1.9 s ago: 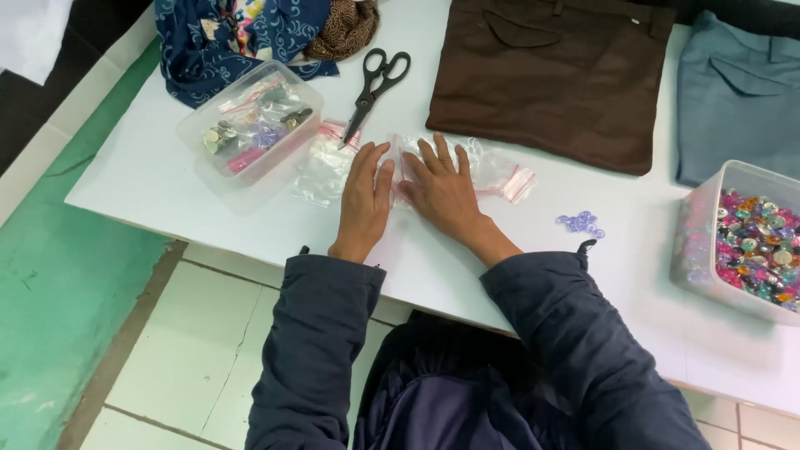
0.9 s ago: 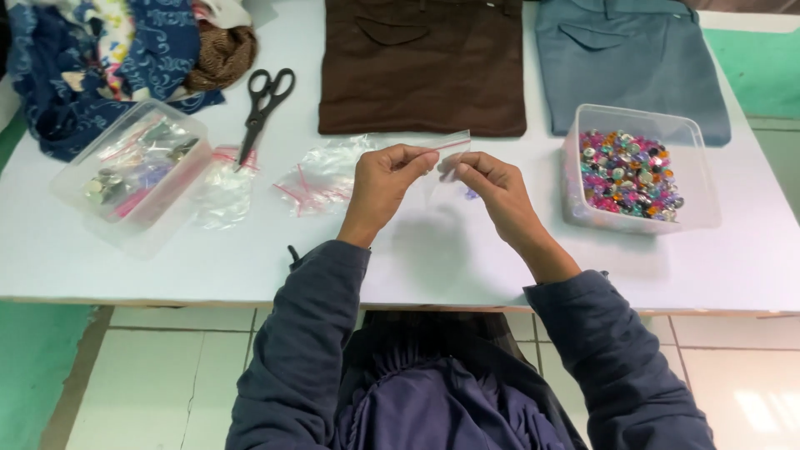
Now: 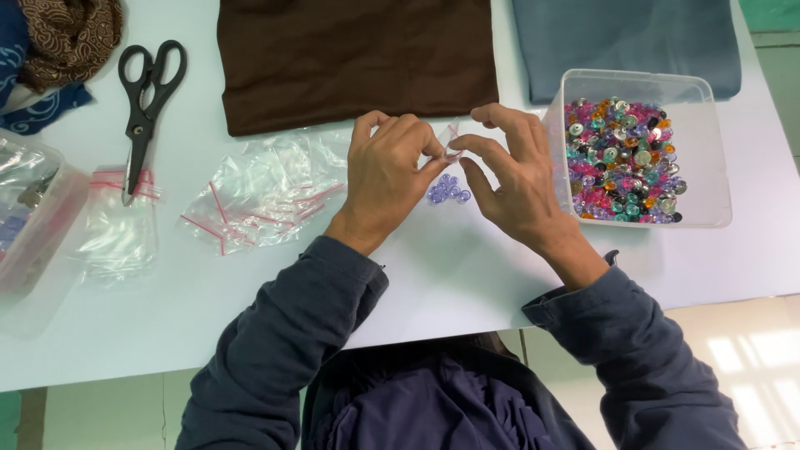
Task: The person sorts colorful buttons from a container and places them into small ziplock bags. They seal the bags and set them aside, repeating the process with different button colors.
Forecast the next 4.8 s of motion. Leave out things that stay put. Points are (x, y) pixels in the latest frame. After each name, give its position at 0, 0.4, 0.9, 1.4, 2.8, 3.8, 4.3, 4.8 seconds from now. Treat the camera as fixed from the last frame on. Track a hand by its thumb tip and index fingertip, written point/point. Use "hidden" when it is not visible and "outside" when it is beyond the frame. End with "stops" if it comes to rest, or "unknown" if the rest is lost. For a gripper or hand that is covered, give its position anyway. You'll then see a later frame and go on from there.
small clear ziplock bag: (448, 143) (447, 166) (431, 185) (425, 186) (429, 200) (411, 181) (423, 188) (410, 177)
left hand: (446, 155)/(439, 153) (445, 187)/(439, 178) (451, 203)/(449, 164) (442, 202)/(443, 173) (457, 217)/(462, 186) (441, 192)/(438, 164) (452, 206)/(448, 175) (445, 192)/(437, 156)
right hand: (464, 154)/(456, 143) (464, 164)/(455, 167) (459, 178)/(429, 170) (468, 173)/(440, 185) (438, 211)/(431, 187) (463, 207)/(462, 197) (467, 176)/(458, 162) (456, 191)/(456, 182)

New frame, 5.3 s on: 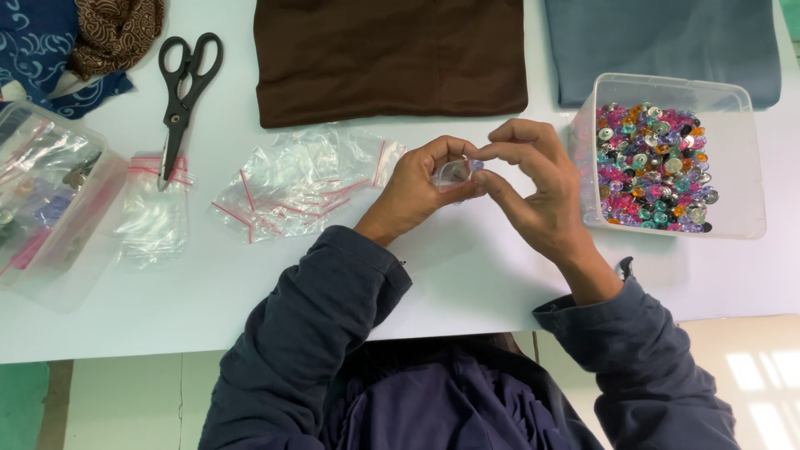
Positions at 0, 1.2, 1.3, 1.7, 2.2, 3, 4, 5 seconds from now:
small clear ziplock bag: (454, 172) (440, 164) (443, 167) (451, 174) (451, 173) (438, 162) (444, 169) (448, 171)
left hand: (485, 189)/(480, 156) (474, 185)/(469, 156) (477, 191)/(472, 161) (485, 191)/(480, 166) (486, 196)/(477, 167) (472, 179)/(462, 150) (479, 188)/(472, 159) (479, 191)/(474, 162)
right hand: (474, 170)/(478, 154) (483, 181)/(470, 171) (487, 182)/(477, 168) (460, 176)/(462, 156) (449, 194)/(448, 167) (476, 181)/(472, 172) (476, 191)/(475, 169) (486, 147)/(483, 135)

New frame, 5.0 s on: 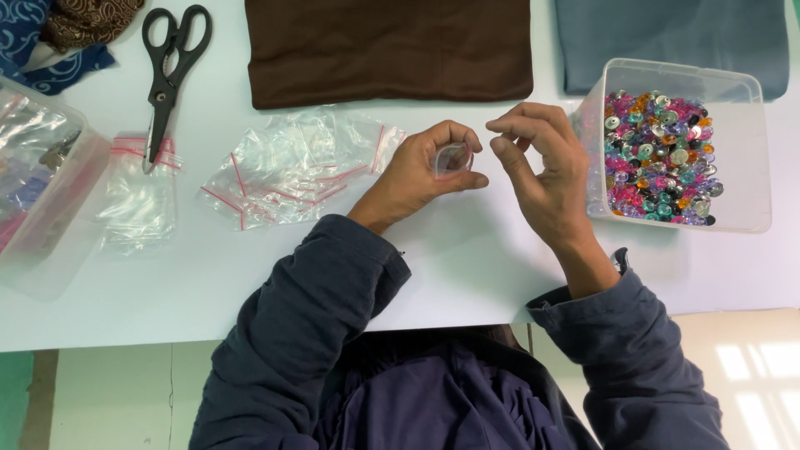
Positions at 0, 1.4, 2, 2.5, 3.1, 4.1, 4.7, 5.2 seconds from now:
small clear ziplock bag: (452, 160) (432, 145) (441, 154) (441, 151) (428, 147) (473, 159) (494, 130) (496, 131)
translucent purple button: hidden (453, 183) (481, 155) hidden hidden hidden hidden hidden
translucent purple button: hidden (452, 193) (452, 193) (452, 193) (476, 169) hidden hidden hidden
left hand: (485, 181)/(479, 150) (473, 166)/(465, 130) (478, 179)/(471, 146) (478, 178)/(471, 145) (469, 169)/(460, 132) (488, 192)/(496, 147) (473, 141)/(486, 131) (481, 164)/(482, 151)
right hand: (494, 136)/(491, 123) (478, 153)/(476, 139) (481, 164)/(484, 145) (490, 138)/(491, 130) (474, 177)/(468, 167) (496, 156)/(504, 154) (475, 166)/(485, 149) (491, 150)/(497, 140)

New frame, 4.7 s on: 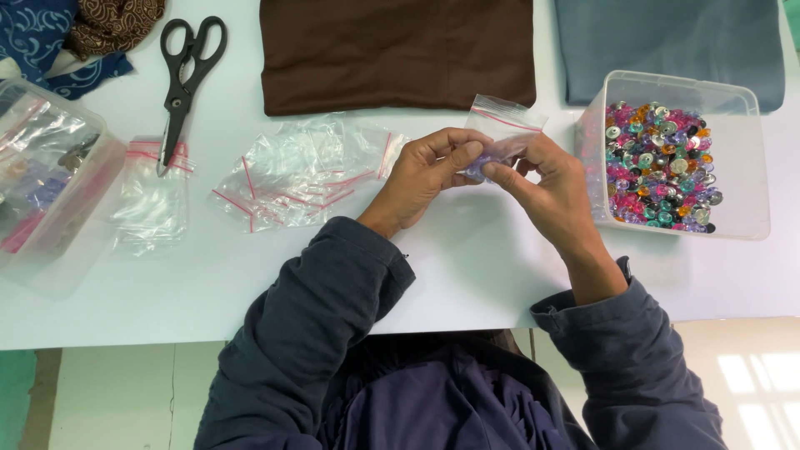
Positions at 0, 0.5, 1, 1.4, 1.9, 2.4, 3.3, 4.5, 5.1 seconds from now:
left hand: (481, 145)/(492, 136) (488, 167)/(489, 155) (489, 161)/(490, 152) (490, 155)/(491, 159) (496, 179)/(490, 172) (499, 175)/(494, 169) (498, 162)/(495, 150) (491, 150)/(491, 155) (477, 138)/(481, 143)
right hand: (482, 169)/(491, 154) (497, 153)/(503, 145) (505, 153)/(508, 149) (504, 153)/(507, 149) (500, 160)/(502, 152) (499, 157)/(499, 152) (501, 158)/(507, 159) (493, 165)/(497, 163) (496, 160)/(495, 162)

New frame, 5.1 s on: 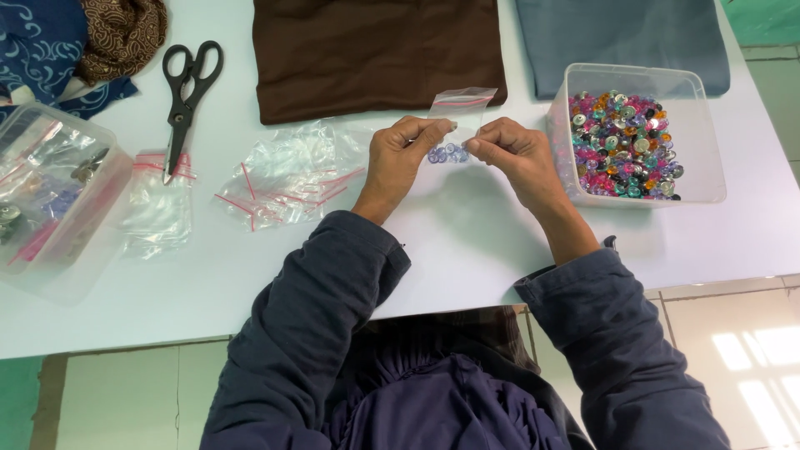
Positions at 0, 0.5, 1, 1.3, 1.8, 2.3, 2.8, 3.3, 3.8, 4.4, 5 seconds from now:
small clear ziplock bag: (456, 125) (465, 121) (470, 123) (472, 118) (464, 122) (462, 108) (463, 125) (458, 122) (446, 125) (456, 117) (470, 121)
left hand: (448, 121)/(452, 127) (470, 140)/(465, 129) (468, 139)/(465, 136) (468, 148)/(463, 146) (470, 141)/(462, 140) (463, 125)/(464, 115) (462, 135)/(463, 117) (458, 133)/(454, 120) (456, 142)/(453, 111) (458, 133)/(456, 114) (461, 133)/(456, 111)
right hand: (469, 143)/(468, 147) (461, 138)/(461, 139) (473, 131)/(471, 130) (471, 130)/(470, 126) (463, 139)/(461, 127) (468, 138)/(467, 124) (474, 136)/(473, 130) (474, 130)/(471, 134) stops

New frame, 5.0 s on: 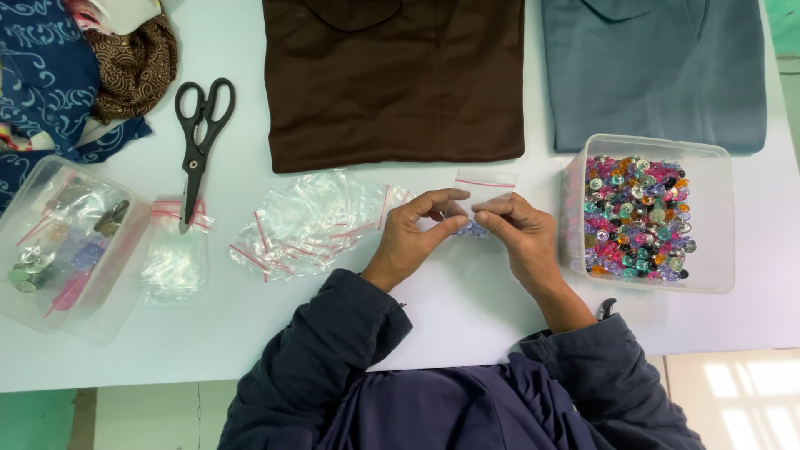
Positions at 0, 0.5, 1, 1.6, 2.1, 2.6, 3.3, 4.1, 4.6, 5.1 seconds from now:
small clear ziplock bag: (480, 202) (479, 197) (481, 199) (473, 217) (477, 225) (476, 218) (460, 210) (475, 223) (476, 224) (471, 231)
left hand: (469, 220)/(466, 195) (464, 219)/(461, 192) (472, 227)/(468, 193) (475, 231)/(470, 202) (477, 240)/(472, 200) (477, 232)/(473, 196) (464, 222)/(458, 191) (474, 239)/(471, 196) (471, 228)/(473, 214) (472, 227)/(475, 222)

